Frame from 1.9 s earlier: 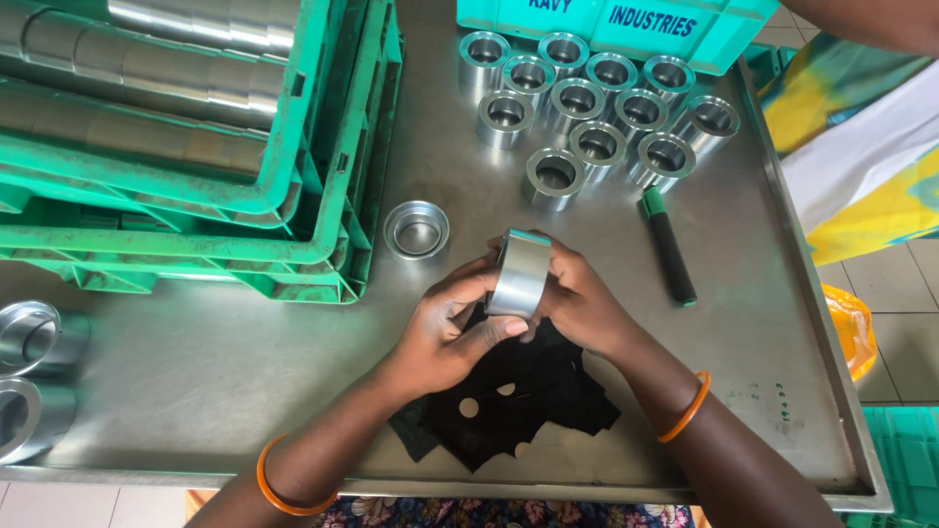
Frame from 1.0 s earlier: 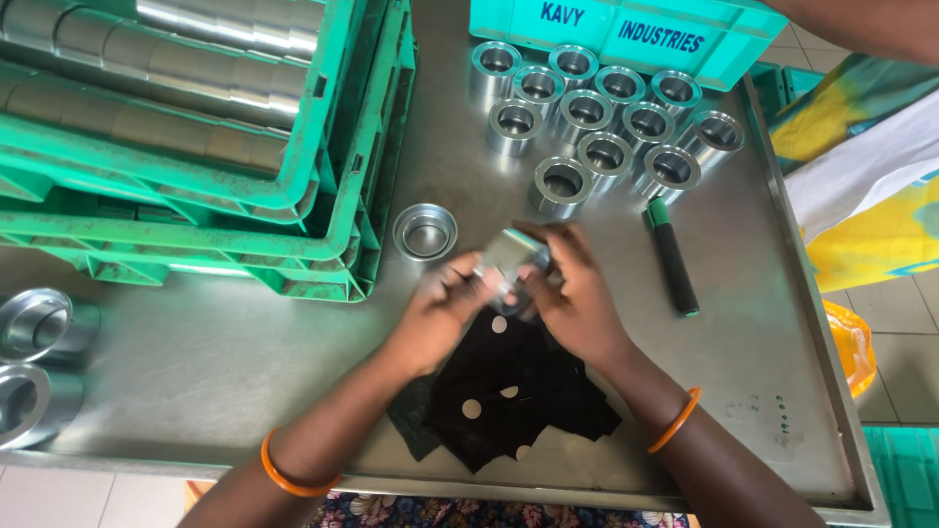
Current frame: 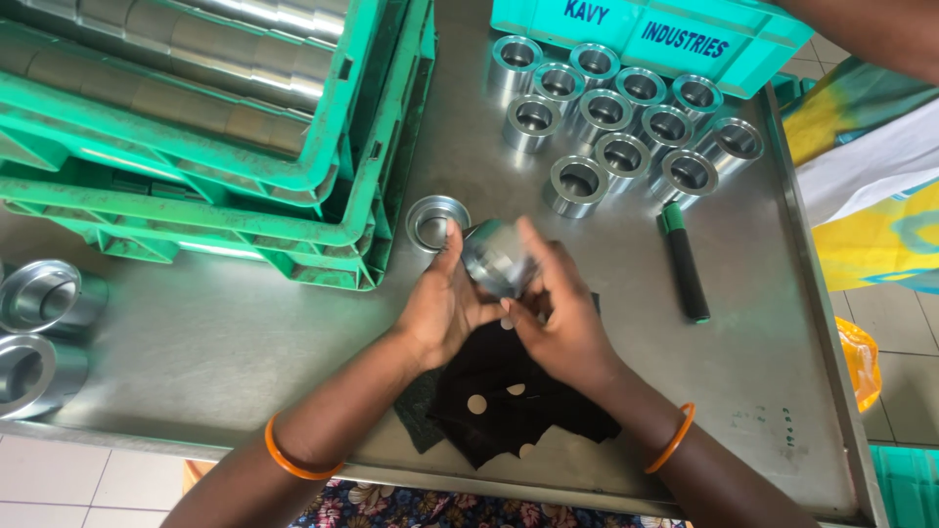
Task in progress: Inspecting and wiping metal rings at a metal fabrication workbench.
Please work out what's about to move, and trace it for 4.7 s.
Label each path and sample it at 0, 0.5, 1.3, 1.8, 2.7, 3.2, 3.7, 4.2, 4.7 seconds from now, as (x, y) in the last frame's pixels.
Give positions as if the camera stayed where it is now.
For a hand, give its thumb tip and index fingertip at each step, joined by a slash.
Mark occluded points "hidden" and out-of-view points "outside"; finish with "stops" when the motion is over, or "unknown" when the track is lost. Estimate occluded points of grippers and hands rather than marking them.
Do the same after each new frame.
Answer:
shiny steel ring: (499, 258) (482, 294) (470, 291) (410, 263) stops
shiny steel ring: (577, 185) (577, 185) (577, 185) (558, 237) (545, 299) (532, 314) (540, 340) (538, 347) (536, 349)
dark green abrasive pad: hidden hidden (569, 327) (569, 327) hidden hidden (555, 296) (530, 296) (527, 297)
left hand: (447, 227)/(500, 236) (454, 225)/(527, 250) (497, 309)/(483, 260) (485, 274)/(468, 221) (554, 355)/(549, 296) (540, 348)/(542, 324) (539, 382)/(551, 341) (530, 379)/(549, 336) (529, 379)/(551, 345)
right hand: (500, 311)/(512, 235) (495, 328)/(493, 271) (571, 247)/(582, 217) (566, 251)/(570, 231) (534, 295)/(519, 251) (525, 287)/(525, 268) (567, 235)/(526, 260) (515, 262)/(485, 275) (520, 249)/(482, 263)

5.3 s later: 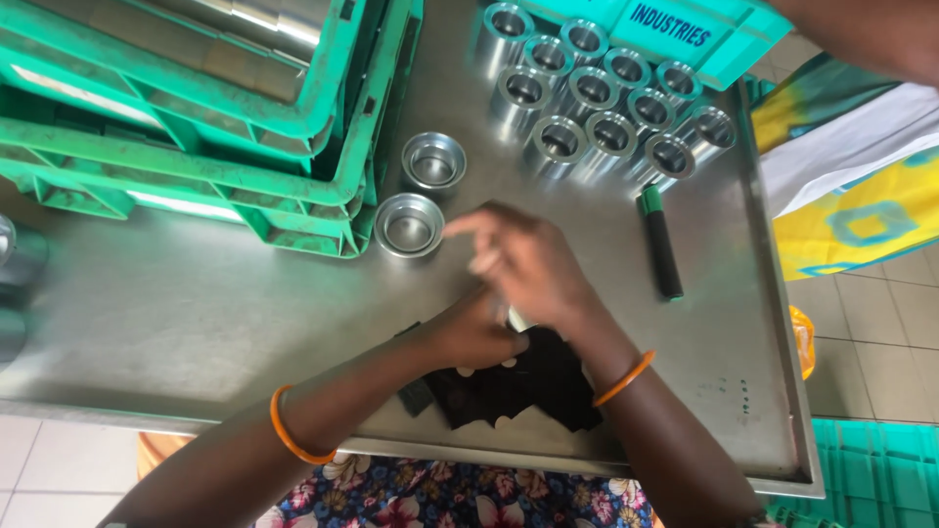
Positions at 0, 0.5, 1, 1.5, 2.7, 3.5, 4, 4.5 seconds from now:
shiny steel ring: (514, 315) (539, 257) (517, 231) (521, 236) (490, 226) (508, 275) (485, 237) (495, 259)
black polka-dot cloth: (489, 384) (489, 384) (489, 384) (489, 384) (478, 361) (562, 381) (502, 351) (479, 359)
black polka-dot cloth: (571, 396) (571, 396) (571, 396) (571, 396) (560, 396) (617, 370) (565, 366) (553, 379)
left hand: (517, 341)/(533, 313) (532, 297)/(540, 267) (510, 278)/(521, 248) (518, 283)/(523, 246) (513, 269)/(510, 226) (522, 312)/(521, 275) (505, 270)/(495, 247) (510, 291)/(510, 266)
right hand: (479, 231)/(457, 229) (540, 196)/(535, 177) (536, 225)/(515, 192) (520, 236)/(506, 196) (514, 377)/(506, 346) (562, 333)/(558, 328) (492, 301)/(491, 289) (522, 359)/(531, 334)

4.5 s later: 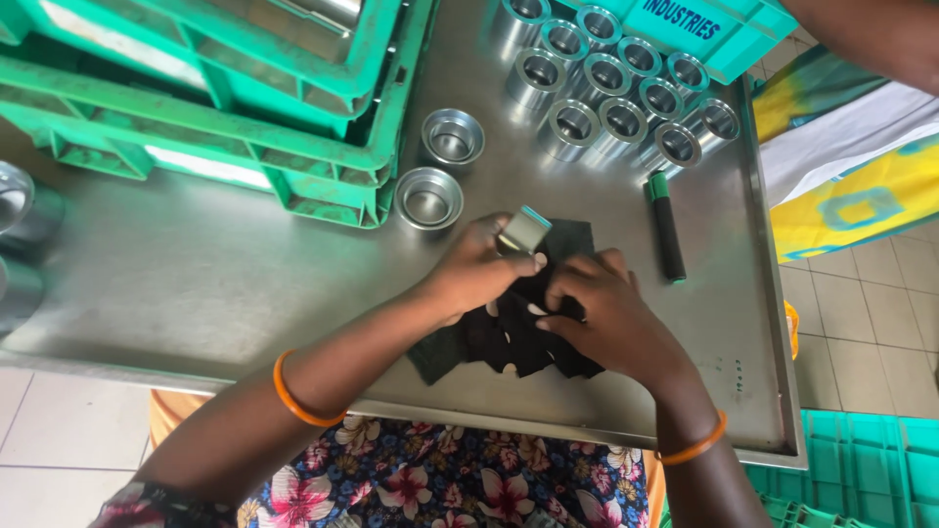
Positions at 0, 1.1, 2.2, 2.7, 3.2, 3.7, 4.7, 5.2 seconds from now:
shiny steel ring: (524, 232) (545, 268) (550, 273) (548, 271) (537, 274) (549, 239) (557, 225) (518, 198)
black polka-dot cloth: (575, 352) (599, 389) stops
dark green abrasive pad: (569, 241) (575, 238) (545, 226) (552, 226) hidden hidden hidden (594, 252)
left hand: (536, 264)/(535, 242) (556, 303)/(548, 284) (548, 310)/(547, 285) (544, 308)/(555, 287) (538, 311)/(550, 284) (557, 287)/(559, 242) (567, 269)/(571, 231) (481, 174)/(504, 177)
right hand: (545, 332)/(555, 307) (592, 177)/(544, 206) (541, 177)/(494, 195) (556, 179)/(507, 196) (531, 196)/(493, 205) (547, 203)/(551, 180) (566, 218)/(557, 177) (538, 216)/(533, 168)

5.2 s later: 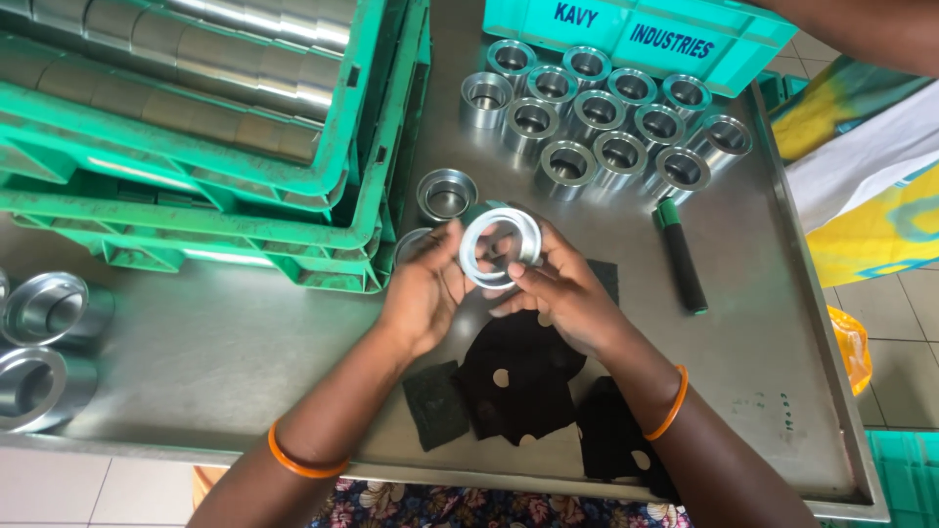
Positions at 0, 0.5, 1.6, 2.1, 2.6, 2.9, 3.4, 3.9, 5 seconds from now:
shiny steel ring: (499, 246) (514, 263) (464, 290) (455, 244) (445, 184) stops
shiny steel ring: hidden hidden hidden (511, 145) (511, 145) (504, 147) (517, 179) (555, 274) (555, 274)
left hand: (455, 230)/(479, 229) (488, 247)/(508, 263) (422, 220)/(501, 224) (491, 263)/(471, 219) (451, 235)/(462, 192) (454, 239)/(456, 193) (493, 246)/(460, 175) (547, 320)/(549, 294) (553, 333)/(553, 290)
right hand: (513, 265)/(507, 216) (531, 244)/(516, 241) (430, 381)/(424, 309) (516, 263)/(521, 241) (544, 242)/(557, 188) (524, 200)/(511, 158) (524, 210)/(530, 177) (549, 270)/(534, 237) (533, 288)/(517, 254)

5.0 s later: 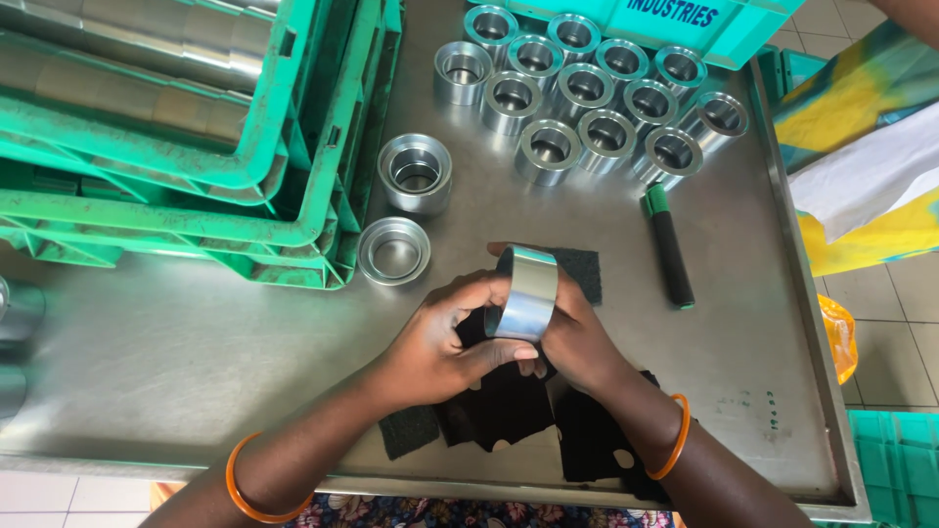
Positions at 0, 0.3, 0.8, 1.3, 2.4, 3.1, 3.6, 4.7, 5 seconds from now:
shiny steel ring: (525, 295) (507, 299) (498, 303) (505, 366) hidden (506, 311) (525, 292) (534, 302) (529, 307)
black polka-dot cloth: (599, 437) (599, 437) (599, 437) (592, 430) (509, 389) (636, 393) stops
left hand: (528, 353)/(530, 302) (508, 326)/(517, 315) (501, 312)/(521, 318) (522, 387)/(524, 366) (504, 392)/(522, 340) (511, 359)/(533, 326) (519, 340)/(535, 317) stops
right hand: (509, 296)/(493, 253) (504, 295)/(492, 268) (505, 305)/(488, 289) (593, 422)/(597, 384) (544, 399)/(498, 363) (531, 299)/(506, 262) (542, 288)/(522, 253) (537, 295)/(523, 248) (535, 296)/(525, 242)

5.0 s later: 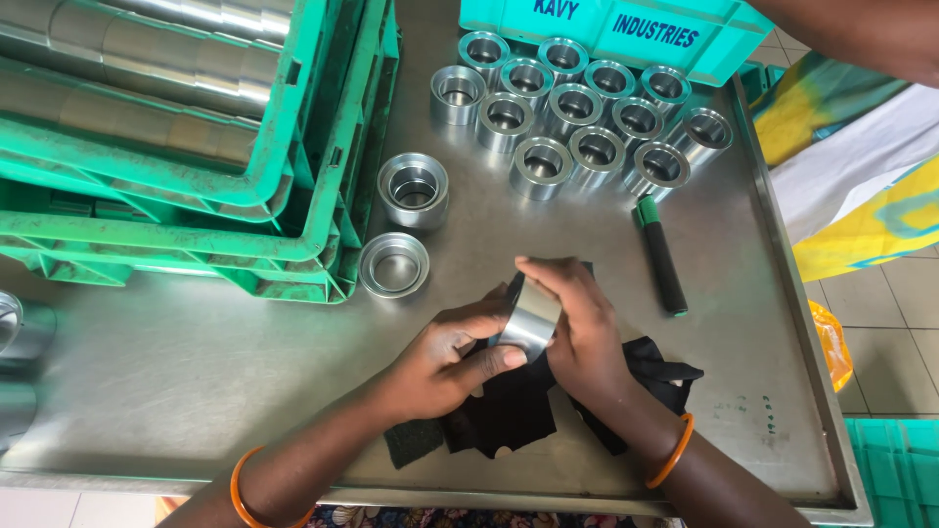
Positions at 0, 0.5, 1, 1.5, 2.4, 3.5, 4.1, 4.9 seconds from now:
shiny steel ring: (393, 265) (393, 265) (393, 265) (393, 265) (393, 265) (475, 326) (73, 1) outside
shiny steel ring: (415, 208) (415, 208) (415, 208) (415, 208) (415, 208) (415, 208) (415, 208) (451, 221)
shiny steel ring: (528, 317) (504, 295) (513, 309) (487, 282) (426, 296) (440, 287) (120, 10) outside
left hand: (520, 356)/(538, 334) (477, 300)/(506, 300) (491, 308)/(522, 313) (429, 252)/(489, 266) (487, 309)/(458, 232) (471, 280)/(443, 223) outside (449, 217)/(445, 152)
right hand: (534, 308)/(523, 256) (527, 307)/(513, 264) (553, 278)/(518, 275) (504, 333)/(514, 255) (509, 354)/(499, 340) (547, 284)/(538, 265) (545, 310)/(545, 255) (545, 302)/(538, 264)

